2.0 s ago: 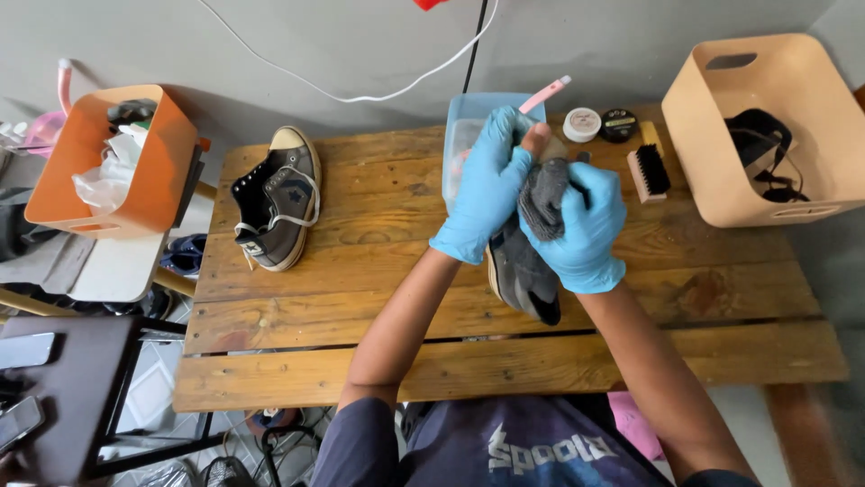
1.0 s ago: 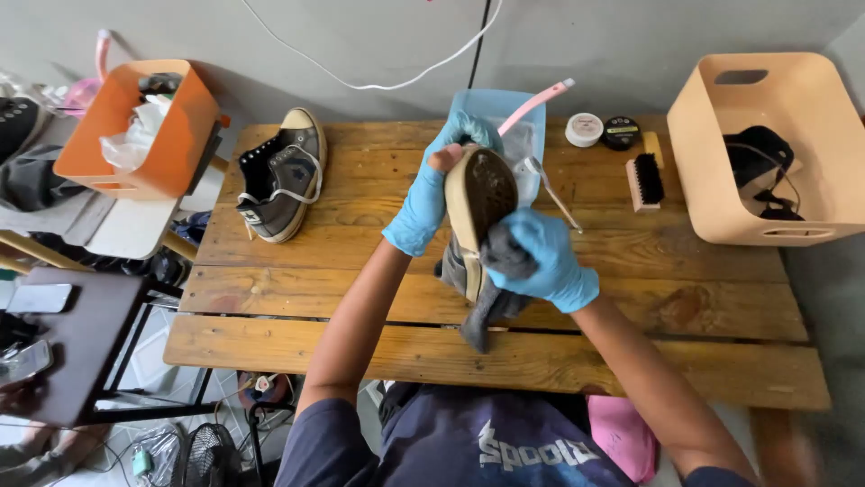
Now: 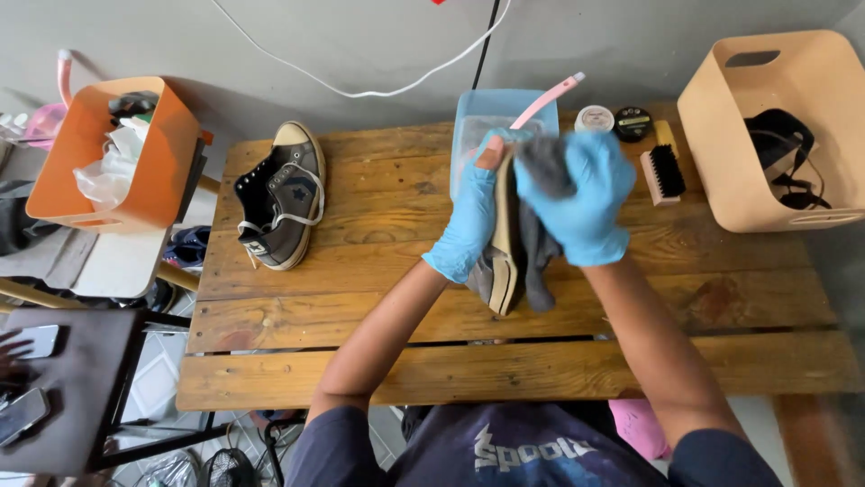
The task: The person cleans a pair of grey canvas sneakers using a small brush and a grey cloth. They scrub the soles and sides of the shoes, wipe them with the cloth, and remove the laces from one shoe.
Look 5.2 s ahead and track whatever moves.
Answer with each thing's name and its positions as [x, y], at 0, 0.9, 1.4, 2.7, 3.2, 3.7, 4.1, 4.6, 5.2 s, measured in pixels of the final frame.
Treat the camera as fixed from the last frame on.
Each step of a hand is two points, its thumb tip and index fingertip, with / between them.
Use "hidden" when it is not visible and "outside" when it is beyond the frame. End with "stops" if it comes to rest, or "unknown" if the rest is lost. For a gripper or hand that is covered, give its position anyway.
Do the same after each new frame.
grey canvas sneaker: [503, 227] [503, 237] [403, 230] [394, 205] [394, 208] [385, 217] [510, 221] [507, 233] [471, 251]
grey cloth: [541, 196] [556, 257] [541, 297] [674, 239] [634, 252] [716, 242] [557, 223] [585, 134] [765, 188]
left hand: [503, 127]/[520, 139] [507, 163]/[495, 133] [421, 150]/[376, 128] [322, 175]/[275, 166] [409, 197]/[371, 210] [389, 209]/[354, 202] [496, 262]/[456, 249] [489, 276]/[477, 262] [473, 249]/[430, 234]
right hand: [515, 179]/[551, 162] [536, 211]/[559, 207] [527, 262]/[543, 253] [565, 230]/[584, 210] [625, 245]/[660, 209] [748, 250]/[762, 230] [535, 256]/[600, 212] [582, 121]/[602, 101] [814, 186]/[826, 164]

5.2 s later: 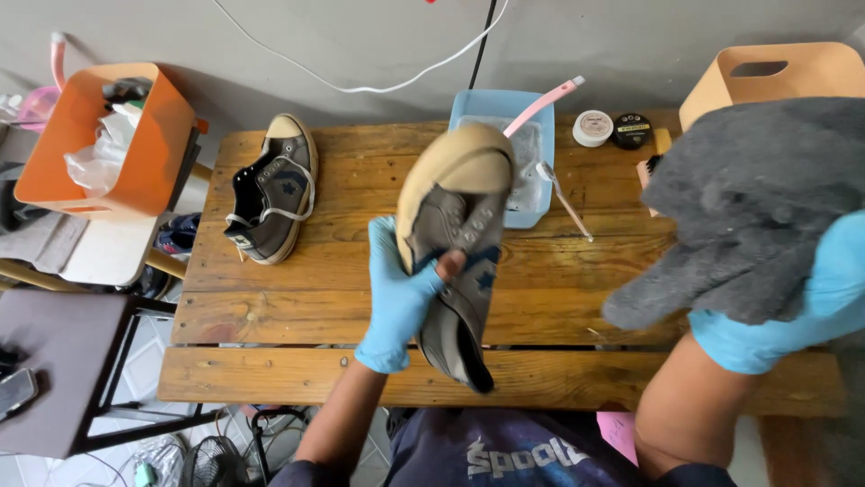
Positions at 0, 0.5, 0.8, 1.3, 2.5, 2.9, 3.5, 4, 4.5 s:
grey canvas sneaker: [454, 250] [368, 185] [364, 192] stops
grey canvas sneaker: [274, 189] [274, 189] [274, 189] [283, 183] [503, 179] [526, 182] [514, 203] [519, 191] [516, 201]
grey cloth: [757, 203] [676, 188] [629, 206] [683, 208] stops
clear toothbrush: [565, 202] [565, 202] [565, 202] [565, 189] [606, 76] [594, 122] [592, 130] [571, 123] [571, 130]
white shoelace: [295, 198] [295, 198] [295, 198] [298, 187] [497, 214] [538, 240] [498, 262] [494, 263] [491, 268]
left hand: [454, 249]/[412, 232] [371, 172]/[338, 169] [350, 161]/[319, 155] [298, 174]/[265, 172] [500, 209]/[467, 217] [547, 237]/[528, 190] [475, 245]/[491, 207] [481, 262]/[474, 238] [476, 269]/[471, 270]
right hand: [812, 201]/[827, 178] [683, 195]/[704, 168] [616, 235]/[622, 196] [576, 219]/[576, 203] [564, 124]/[554, 120] [549, 167]/[563, 148] [547, 168]/[575, 152] [542, 162]/[597, 166] [537, 165]/[569, 165]

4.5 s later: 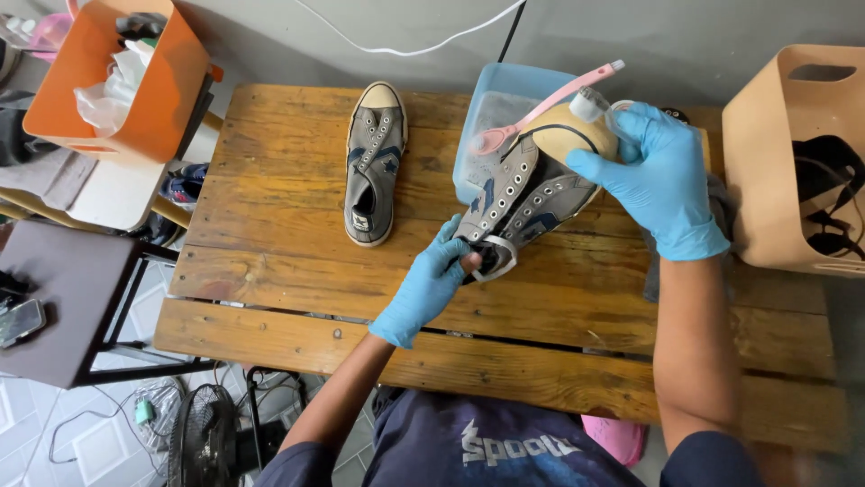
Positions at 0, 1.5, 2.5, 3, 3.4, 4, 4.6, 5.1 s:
grey canvas sneaker: [530, 189] [533, 190] [532, 212] [501, 247] [530, 249] [533, 245] [510, 244] [507, 235]
clear toothbrush: [600, 118] [593, 111] [651, 108] [617, 133] [626, 136] [600, 118] [581, 102] [560, 144]
white shoelace: [495, 257] [317, 162] [307, 170] stops
left hand: [480, 255]/[474, 255] [279, 105]/[281, 115] [513, 249]/[513, 153] [476, 224]/[533, 188] [500, 198]/[574, 201] [544, 195]/[503, 134] [529, 243]/[494, 152] [511, 233]/[473, 157]
right hand: [558, 153]/[592, 156] [569, 155]/[584, 140] [600, 160]/[576, 115] [560, 151]/[563, 149] [583, 157]/[591, 156] [559, 124]/[534, 124] [588, 117]/[587, 126] [578, 136]/[583, 136]

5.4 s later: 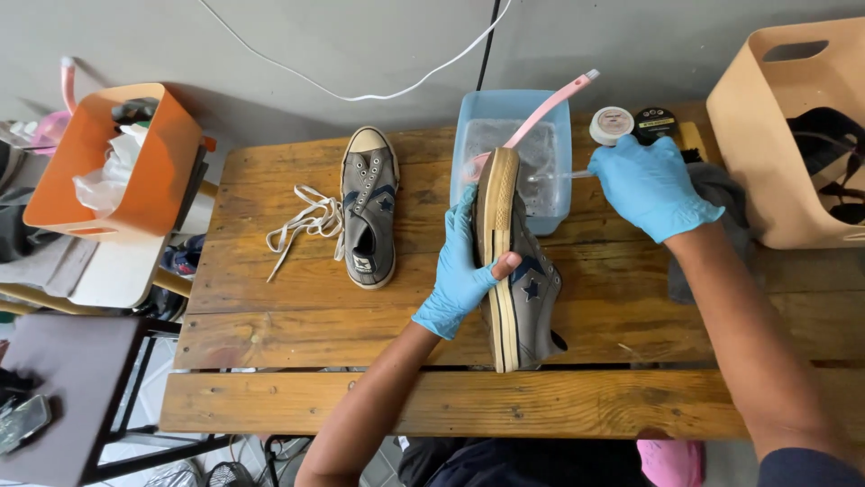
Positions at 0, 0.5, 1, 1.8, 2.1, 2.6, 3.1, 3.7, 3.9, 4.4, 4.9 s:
clear toothbrush: [568, 176] [578, 161] [589, 158] [556, 176] [553, 208] [558, 166] [557, 188] [548, 209] [538, 219] [556, 178] [546, 226]
left hand: [521, 254]/[470, 182] [513, 257]/[468, 184] [534, 254]/[492, 180] [527, 255]/[485, 183] stops
right hand: [602, 170]/[605, 176] [611, 163]/[589, 158] [614, 159]/[598, 148] [581, 193]/[577, 191] [581, 203]/[583, 204] [580, 189]/[581, 186] [580, 191]/[576, 189] [574, 211]/[572, 207] [567, 217]/[563, 212] [579, 201]/[578, 196] [572, 211]/[573, 213]

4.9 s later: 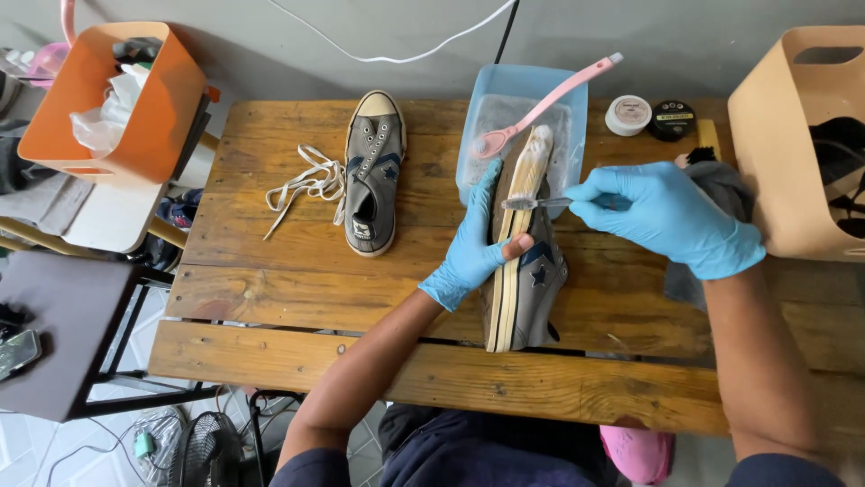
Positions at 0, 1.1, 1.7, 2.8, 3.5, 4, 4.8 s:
clear toothbrush: [554, 202] [567, 167] [553, 192] [575, 132] [558, 178] [550, 183] [558, 179]
right hand: [582, 189]/[583, 191] [582, 177]/[586, 187] [586, 175]/[580, 176] [594, 156]/[592, 149] [586, 172]/[588, 170] [578, 172]/[583, 178] [587, 166]/[596, 178]

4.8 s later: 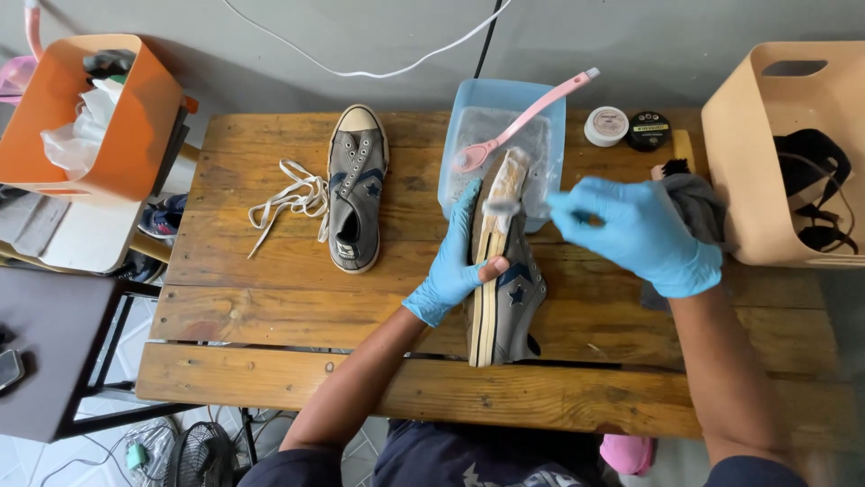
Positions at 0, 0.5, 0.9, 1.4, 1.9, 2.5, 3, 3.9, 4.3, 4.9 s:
clear toothbrush: [534, 208] [523, 228] [531, 216] [528, 214] [538, 182] [570, 143] [554, 163] [544, 173] [551, 160] [542, 179]
right hand: [561, 195]/[570, 209] [551, 206]/[562, 224] [554, 197]/[562, 214] [556, 194]/[563, 209] [553, 192]/[562, 213] [582, 152]/[589, 156] [575, 159]/[579, 163] [571, 188]/[565, 189] [571, 184]/[564, 168] [561, 195]/[560, 190]

